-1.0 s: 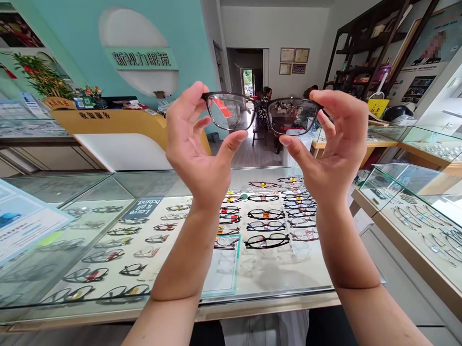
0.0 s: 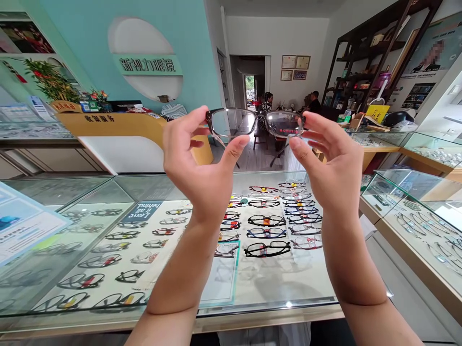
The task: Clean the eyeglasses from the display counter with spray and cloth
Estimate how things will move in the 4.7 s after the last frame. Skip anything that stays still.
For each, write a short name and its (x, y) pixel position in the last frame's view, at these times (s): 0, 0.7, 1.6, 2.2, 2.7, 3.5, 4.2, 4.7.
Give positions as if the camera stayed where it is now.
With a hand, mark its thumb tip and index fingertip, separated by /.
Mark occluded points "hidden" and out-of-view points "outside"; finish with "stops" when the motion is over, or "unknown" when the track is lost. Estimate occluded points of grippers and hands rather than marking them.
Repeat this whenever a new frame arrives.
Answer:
dark rectangular-framed eyeglasses: (258, 122) (260, 120) (262, 125) (264, 123) (265, 125) (266, 126) (267, 126) (261, 123)
left hand: (249, 146)/(209, 109) (245, 143)/(210, 105) (255, 150)/(209, 108) (254, 145)/(230, 111) (254, 142)/(216, 113) (252, 143)/(235, 118) (259, 154)/(207, 111) (251, 138)/(215, 114)
right hand: (290, 143)/(299, 115) (290, 142)/(303, 110) (287, 147)/(296, 115) (292, 144)/(305, 106) (293, 144)/(301, 116) (292, 142)/(306, 116) (288, 143)/(295, 110) (290, 141)/(297, 116)

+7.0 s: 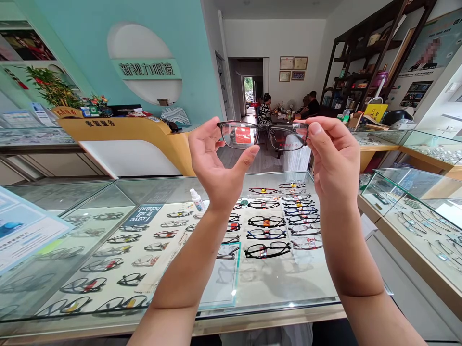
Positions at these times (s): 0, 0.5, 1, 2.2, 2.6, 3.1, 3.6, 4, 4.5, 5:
dark rectangular-framed eyeglasses: (263, 135) (262, 136) (261, 139) (267, 185) (265, 184) (262, 210) (264, 212) stops
black round eyeglasses with red tips: (264, 204) (264, 204) (264, 204) (264, 204) (264, 204) (264, 204) (264, 204) (264, 204) (268, 207) (280, 199)
left hand: (260, 152)/(216, 118) (259, 154)/(211, 119) (258, 154)/(214, 122) (252, 179)/(258, 194) (244, 177)/(247, 190) (237, 178)/(237, 189) (247, 194)/(247, 198) (248, 202)/(249, 204) (262, 202)/(264, 200) (263, 196)/(263, 198)
right hand: (315, 130)/(304, 122) (309, 127)/(299, 125) (311, 128)/(301, 129) (268, 193)/(269, 194) (269, 194)/(270, 192) (269, 209)/(265, 214) unknown

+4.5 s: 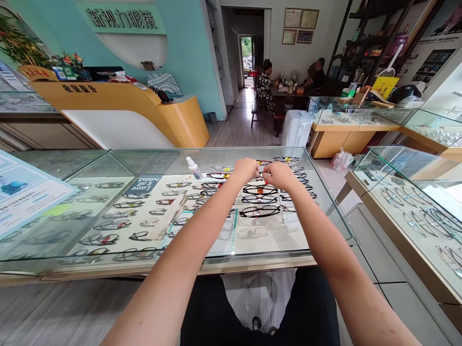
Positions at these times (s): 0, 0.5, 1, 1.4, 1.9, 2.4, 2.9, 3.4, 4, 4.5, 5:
black round eyeglasses with red tips: (259, 174) (272, 165) (253, 157) (245, 153) (244, 156) (248, 157) (245, 152) (241, 146) (244, 152) (251, 148) (261, 143)
left hand: (256, 174)/(257, 172) (256, 168)/(256, 169) (253, 160)/(249, 164) (256, 167)/(251, 163) (253, 165)/(251, 163) (258, 170)/(255, 166) (255, 165)/(251, 163) (251, 163)/(247, 160) (258, 169)/(248, 163) (213, 154)/(201, 146) (200, 157)/(193, 156)
right hand: (265, 173)/(264, 178) (274, 156)/(272, 159) (255, 164)/(258, 169) (253, 162)/(258, 167) (280, 149)/(280, 150) (260, 159)/(275, 144) (272, 163)/(273, 145) (258, 164)/(255, 159) (248, 164)/(249, 168) (262, 152)/(260, 162) (271, 146)/(264, 150)

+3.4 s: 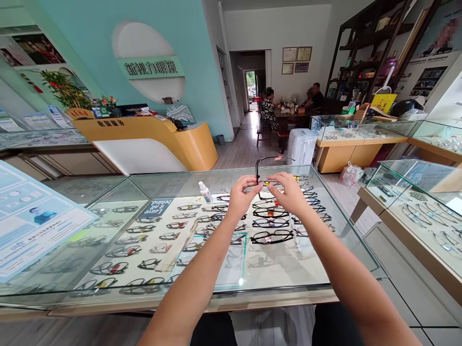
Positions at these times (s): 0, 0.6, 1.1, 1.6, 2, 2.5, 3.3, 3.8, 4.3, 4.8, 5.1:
black round eyeglasses with red tips: (258, 178) (266, 183) (278, 176) (285, 170) (279, 172) (262, 187) (268, 181) (272, 179) stops
small white spray bottle: (205, 192) (205, 192) (204, 191) (202, 189) (226, 180) (246, 187) (252, 192) (201, 183) (199, 189) (201, 195) (201, 195)
left hand: (263, 186)/(258, 182) (270, 192)/(259, 186) (226, 178)/(215, 171) (213, 180)/(206, 180) (221, 166)/(231, 176) (248, 178)/(250, 190) (260, 187)/(257, 194) (209, 185)/(204, 179) (209, 190)/(205, 186) unknown
right hand: (270, 186)/(266, 181) (260, 187)/(261, 191) (273, 176)/(272, 185) (282, 169)/(275, 172) (279, 171)/(270, 177) (262, 186)/(255, 196) (270, 178)/(261, 186) (273, 176)/(265, 182) stops

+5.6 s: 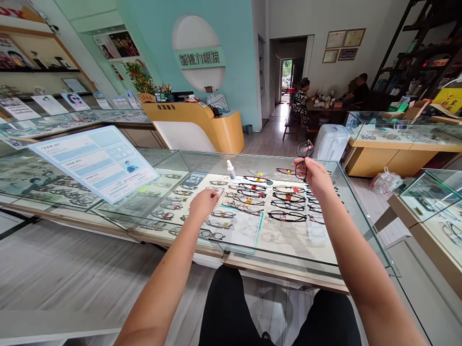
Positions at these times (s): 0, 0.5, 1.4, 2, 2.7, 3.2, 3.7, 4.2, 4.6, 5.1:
beige cleaning cloth: (218, 197) (219, 195) (270, 169) (297, 165) (289, 162) (296, 169) (294, 176) (293, 174) (294, 175) (290, 171)
left hand: (218, 196)/(218, 199) (221, 193)/(217, 199) (258, 148)/(252, 160) (280, 160)/(276, 167) (276, 159)/(276, 163) (292, 161)/(288, 168) (298, 174)/(297, 170) (297, 168)/(293, 175) (296, 168)/(295, 177) (293, 163)/(294, 170)
right hand: (303, 157)/(295, 162) (302, 157)/(294, 163) (301, 157)/(291, 160) (304, 155)/(298, 156) (301, 157)/(294, 160) (301, 158)/(291, 161) (300, 159)/(289, 162) (296, 161)/(284, 162) (298, 159)/(288, 162) (294, 162)/(284, 163)

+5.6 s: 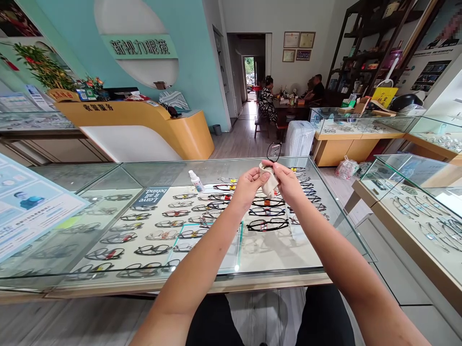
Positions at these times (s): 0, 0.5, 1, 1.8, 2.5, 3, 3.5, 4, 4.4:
black round eyeglasses with red tips: (272, 163) (269, 166) (272, 164) (272, 165) (257, 175) (261, 175) stops
beige cleaning cloth: (268, 180) (263, 181) (267, 181) (260, 175) (251, 178) (261, 184) stops
left hand: (272, 174)/(269, 172) (268, 170)/(267, 171) (275, 175)/(274, 172) (254, 163)/(265, 167) (251, 159)/(258, 166) (267, 171)/(260, 169) (260, 167)/(259, 173) (256, 162)/(257, 175) (268, 174)/(259, 171)
right hand: (273, 162)/(262, 162) (268, 166)/(255, 165) (273, 163)/(261, 164) (274, 165)/(262, 169) (261, 178)/(257, 189) (264, 174)/(264, 187) (265, 175)/(263, 189) stops

